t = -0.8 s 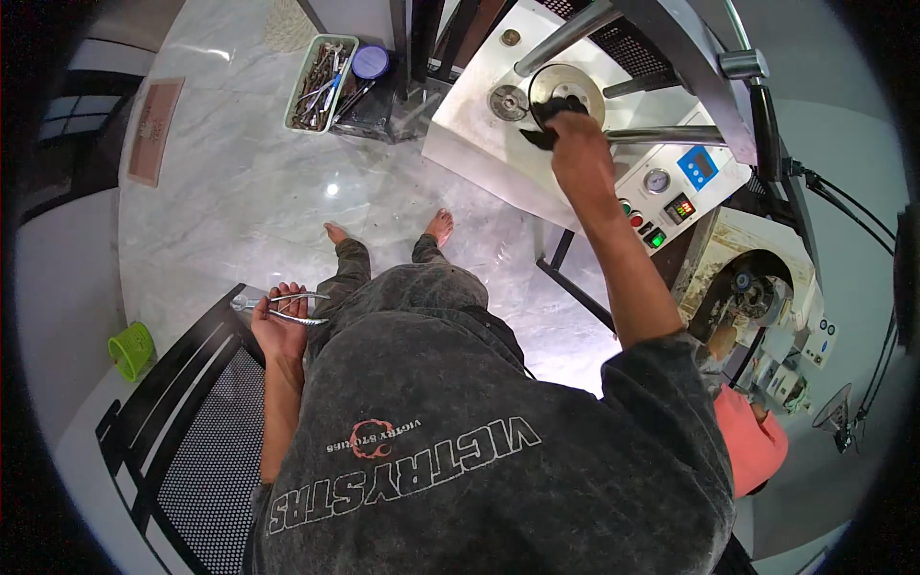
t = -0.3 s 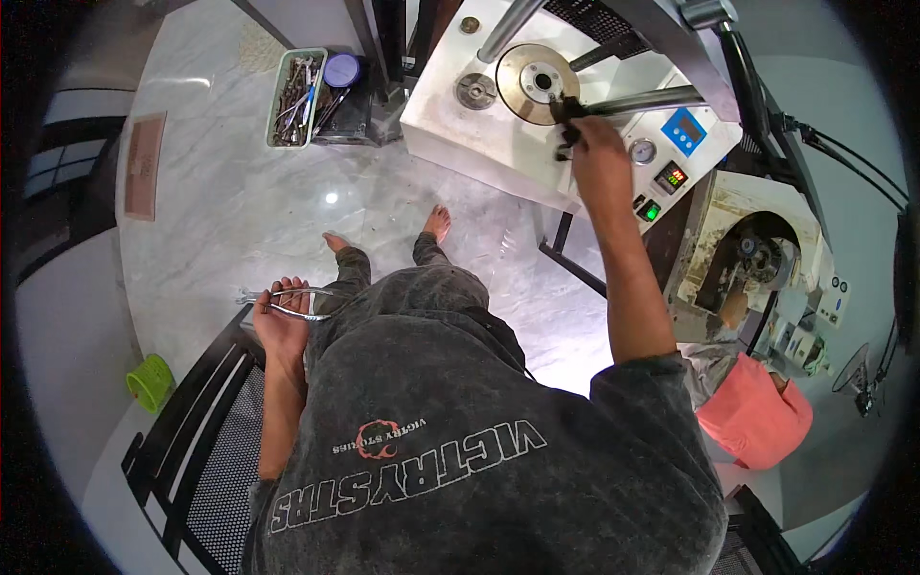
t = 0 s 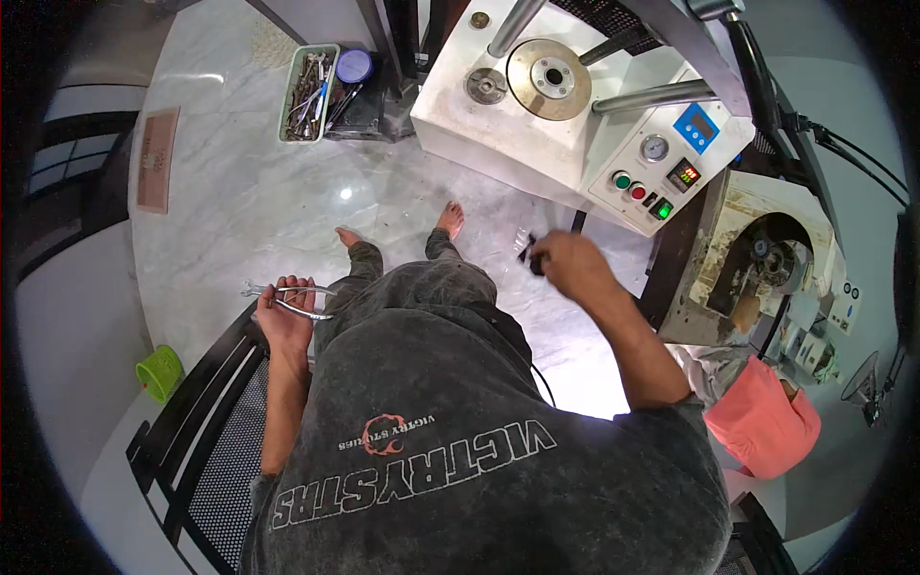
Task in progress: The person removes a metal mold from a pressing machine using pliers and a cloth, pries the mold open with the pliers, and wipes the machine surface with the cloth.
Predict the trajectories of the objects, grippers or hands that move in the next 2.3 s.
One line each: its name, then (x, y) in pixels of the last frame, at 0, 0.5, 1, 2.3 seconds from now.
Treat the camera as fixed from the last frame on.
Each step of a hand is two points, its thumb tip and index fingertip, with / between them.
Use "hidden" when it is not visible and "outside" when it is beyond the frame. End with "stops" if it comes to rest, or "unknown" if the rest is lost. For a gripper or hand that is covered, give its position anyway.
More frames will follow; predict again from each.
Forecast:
black cloth: (532, 256) hidden hidden (391, 257)
metal pliers: (290, 299) (298, 301) (250, 283) (384, 193)
left hand: (272, 281)/(283, 278) (312, 306)/(309, 318) (252, 297)/(247, 306) (417, 185)/(403, 185)
right hand: (548, 250)/(543, 248) (489, 283)/(483, 297) (437, 334)/(428, 343) (388, 250)/(392, 255)

